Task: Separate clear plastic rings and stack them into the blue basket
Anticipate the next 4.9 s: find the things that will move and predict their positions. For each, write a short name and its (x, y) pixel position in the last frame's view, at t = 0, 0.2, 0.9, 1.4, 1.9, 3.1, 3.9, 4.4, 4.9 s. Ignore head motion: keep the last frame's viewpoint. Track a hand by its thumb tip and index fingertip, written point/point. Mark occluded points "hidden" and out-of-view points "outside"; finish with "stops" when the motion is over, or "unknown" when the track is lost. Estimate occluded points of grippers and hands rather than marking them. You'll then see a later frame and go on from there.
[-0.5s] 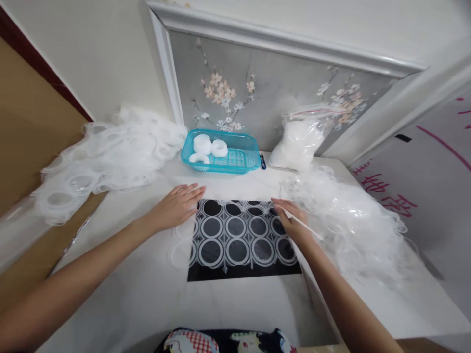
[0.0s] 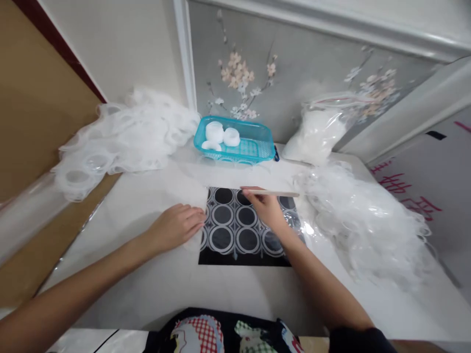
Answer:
white craft knife: (271, 193) (232, 202) (224, 216) (259, 200) (252, 222) (277, 219) (261, 235) (300, 226) (296, 225)
left hand: (203, 222)/(206, 218) (196, 246)/(201, 241) (196, 251)/(202, 236) (198, 251)/(202, 236) (212, 248)/(218, 233) (227, 244)/(226, 232) (237, 246)/(243, 236) (261, 243)/(265, 230) (260, 244)/(263, 231)
right hand: (245, 192)/(241, 191) (210, 214)/(210, 213) (203, 225)/(200, 228) (231, 194)/(230, 195) (226, 223)/(225, 224) (256, 210)/(255, 215) (264, 213)/(256, 213) (282, 219)/(279, 222) (276, 222)/(274, 223)

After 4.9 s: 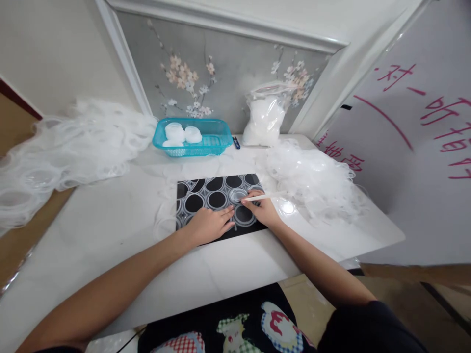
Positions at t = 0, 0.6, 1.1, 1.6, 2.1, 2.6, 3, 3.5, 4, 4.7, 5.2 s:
white craft knife: (259, 197) (278, 188) (276, 193) (278, 203) (314, 147) (276, 174) (273, 179) (277, 177) (277, 180) (279, 179) (288, 175)
left hand: (232, 222)/(235, 212) (231, 221)/(235, 213) (255, 215)/(255, 203) (253, 217)/(253, 204) (251, 215)/(255, 204) (167, 196)/(162, 194) (173, 192)/(167, 196) (166, 185)/(160, 190) (169, 199)/(164, 197) (169, 201)/(167, 203) unknown
right hand: (242, 199)/(242, 201) (264, 183)/(257, 183) (259, 193)/(261, 196) (259, 199)/(256, 201) (302, 153)/(299, 152) (254, 181)/(256, 182) (259, 184)/(260, 186) (261, 181)/(263, 182) (261, 186)/(262, 185) (261, 184)/(258, 184) (265, 175)/(263, 175)

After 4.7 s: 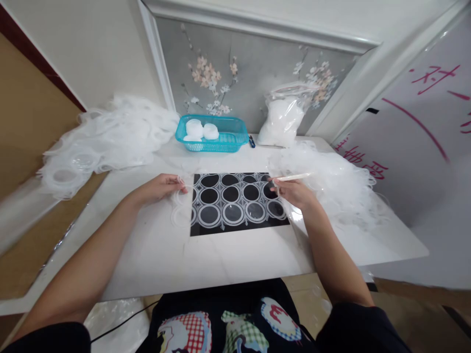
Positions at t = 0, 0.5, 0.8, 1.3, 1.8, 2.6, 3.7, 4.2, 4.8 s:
white craft knife: (292, 177) (302, 175) (292, 177) (227, 186) (207, 188) (207, 189) (268, 158) (232, 191) (228, 206)
right hand: (274, 181)/(271, 181) (278, 173)/(276, 173) (272, 177)/(271, 177) (205, 200)/(205, 201) (191, 203)/(192, 204) (190, 203)/(191, 204) (237, 158)/(234, 160) (211, 199)/(210, 202) (211, 208)/(207, 209)

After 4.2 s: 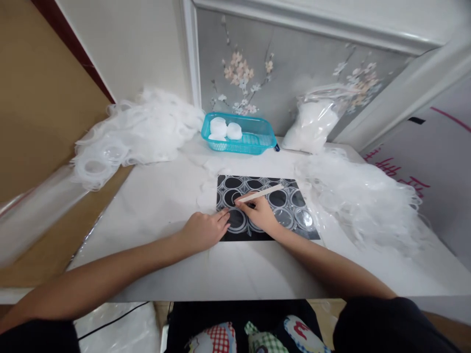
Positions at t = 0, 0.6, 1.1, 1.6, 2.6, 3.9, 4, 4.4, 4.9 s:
white craft knife: (260, 194) (254, 210) (305, 175) (284, 199) (312, 200) (322, 200) (317, 200) (316, 207) (397, 130)
left hand: (226, 224)/(228, 213) (227, 226)/(229, 216) (225, 223)/(226, 217) (250, 223)/(250, 210) (261, 220)/(261, 211) (290, 218)/(288, 207) (295, 218)/(294, 206) (291, 220)/(291, 210) (306, 181)/(296, 191)
right hand: (236, 201)/(234, 204) (236, 210)/(230, 211) (280, 173)/(273, 175) (261, 203)/(258, 204) (289, 198)/(284, 199) (303, 200)/(298, 202) (303, 199)/(297, 201) (298, 203)/(290, 203) (343, 132)/(339, 134)

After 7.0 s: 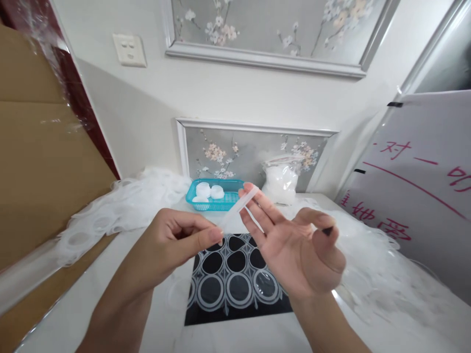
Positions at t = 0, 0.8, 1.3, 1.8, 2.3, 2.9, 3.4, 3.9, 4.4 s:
white craft knife: (327, 231) (369, 230) (351, 214) (279, 211) (263, 211) (291, 245) (290, 249) stops
small bunch of translucent plastic rings: (237, 209) (238, 218) (237, 216) (225, 213) (224, 220) (196, 192) (200, 200) stops
left hand: (223, 231)/(218, 247) (215, 237)/(212, 257) (205, 229)/(219, 254) (226, 222)/(211, 236) (233, 231)/(226, 210) (199, 196)/(195, 188) (205, 200)/(196, 197) unknown
right hand: (330, 224)/(308, 234) (372, 229)/(308, 217) (355, 208)/(325, 224) (259, 227)/(258, 223) (241, 222)/(239, 219) (267, 249)/(263, 254) (267, 255)/(264, 259) stops

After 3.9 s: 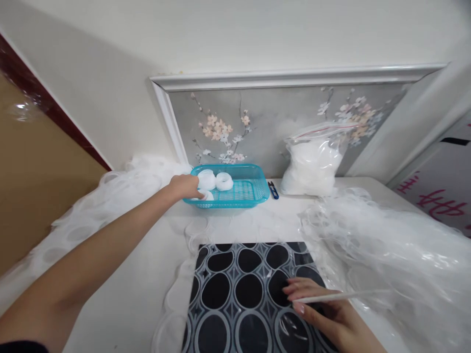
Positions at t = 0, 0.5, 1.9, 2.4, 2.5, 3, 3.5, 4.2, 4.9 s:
white craft knife: (337, 296) (337, 296) (338, 295) (311, 329) (285, 334) (215, 328) (219, 334) outside outside
right hand: (295, 303)/(288, 298) (294, 304)/(287, 301) (293, 302)/(287, 298) (269, 335)/(267, 326) (244, 352)/(243, 347) outside outside (206, 313)/(198, 318) outside

